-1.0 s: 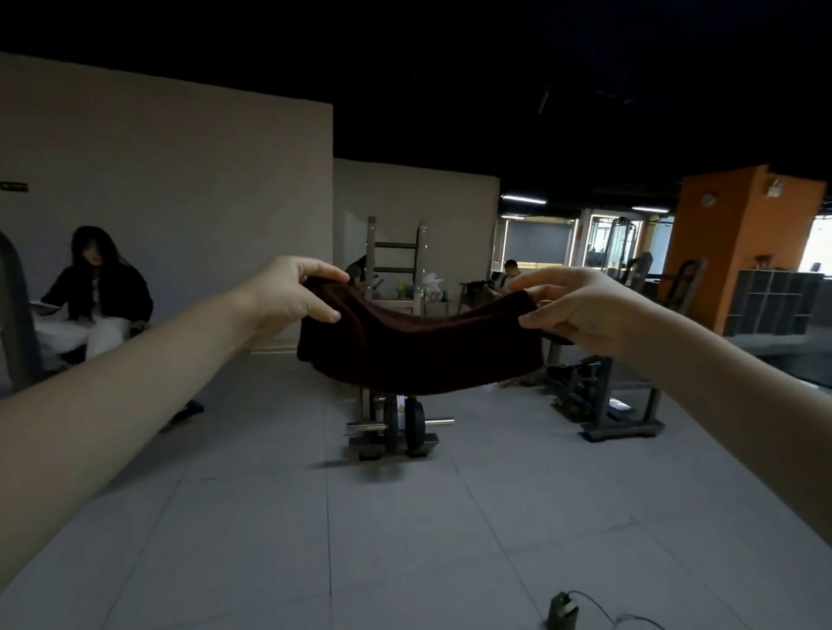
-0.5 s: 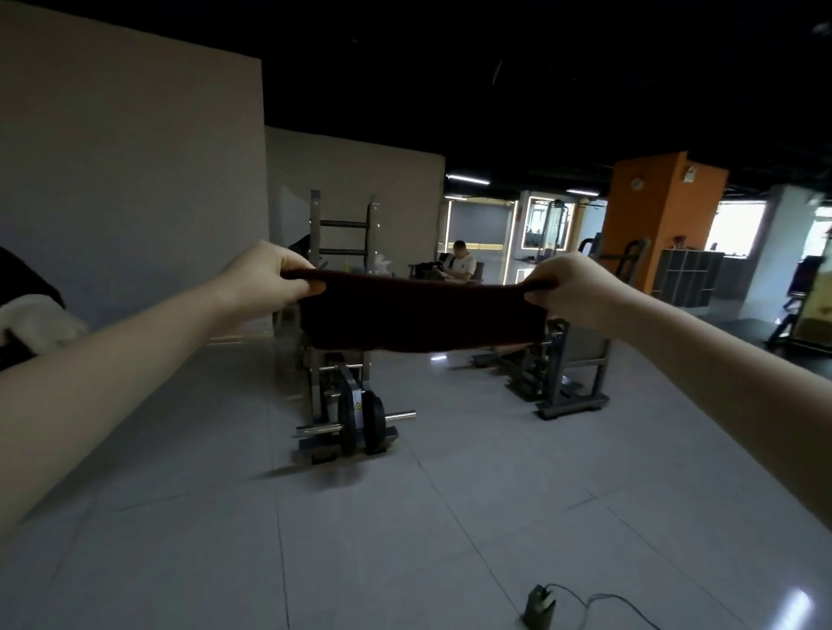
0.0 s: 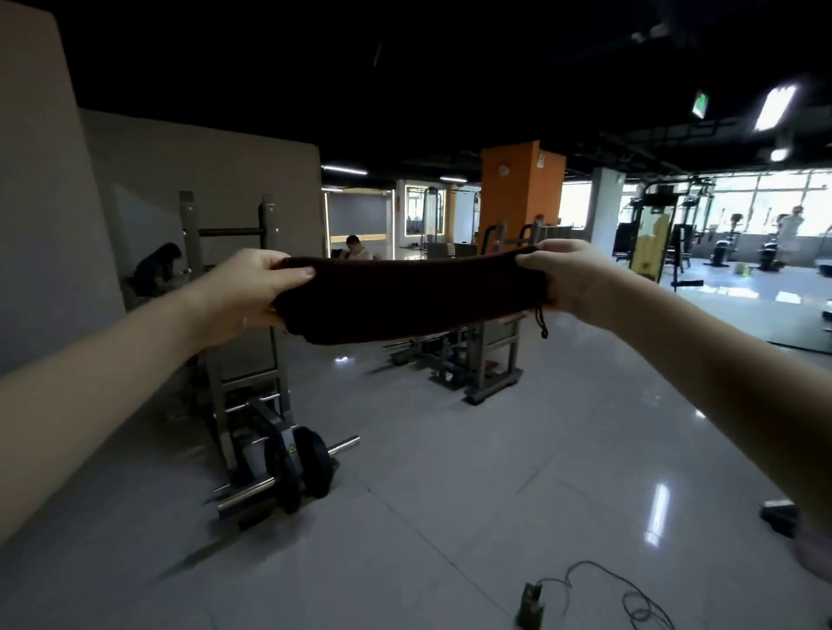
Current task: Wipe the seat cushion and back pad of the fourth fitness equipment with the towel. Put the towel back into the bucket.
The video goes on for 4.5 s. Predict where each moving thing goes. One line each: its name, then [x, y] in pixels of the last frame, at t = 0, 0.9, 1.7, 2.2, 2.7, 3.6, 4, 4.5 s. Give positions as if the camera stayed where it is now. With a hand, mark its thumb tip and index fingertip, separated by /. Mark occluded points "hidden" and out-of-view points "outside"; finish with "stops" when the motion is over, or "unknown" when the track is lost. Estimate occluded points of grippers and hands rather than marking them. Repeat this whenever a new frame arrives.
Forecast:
dark brown towel: [410, 297] [503, 268] [637, 261] [730, 271] outside outside outside outside
left hand: [311, 274]/[319, 279] [463, 225]/[474, 226] [635, 240]/[629, 238] [714, 261]/[723, 256] outside outside outside outside
right hand: [515, 263]/[510, 264] [538, 222]/[543, 226] [665, 241]/[656, 241] [734, 286]/[749, 287] outside outside outside outside

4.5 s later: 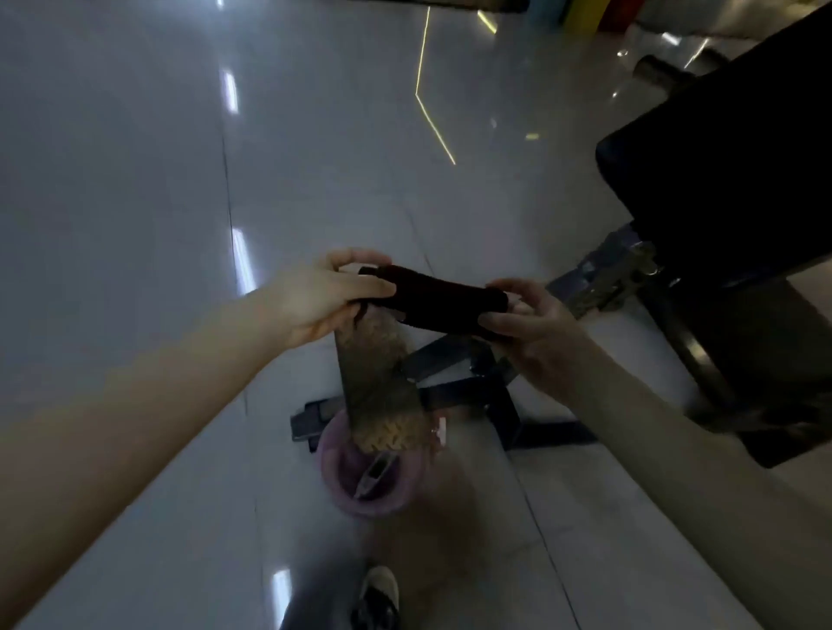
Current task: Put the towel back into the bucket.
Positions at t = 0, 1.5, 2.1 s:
dark brown towel: [435, 303] [376, 493] [371, 477]
left hand: [389, 294]/[394, 267] [351, 493]/[354, 483] [355, 474]/[356, 465]
right hand: [479, 322]/[488, 291] [400, 502]/[400, 484] [389, 478]/[391, 466]

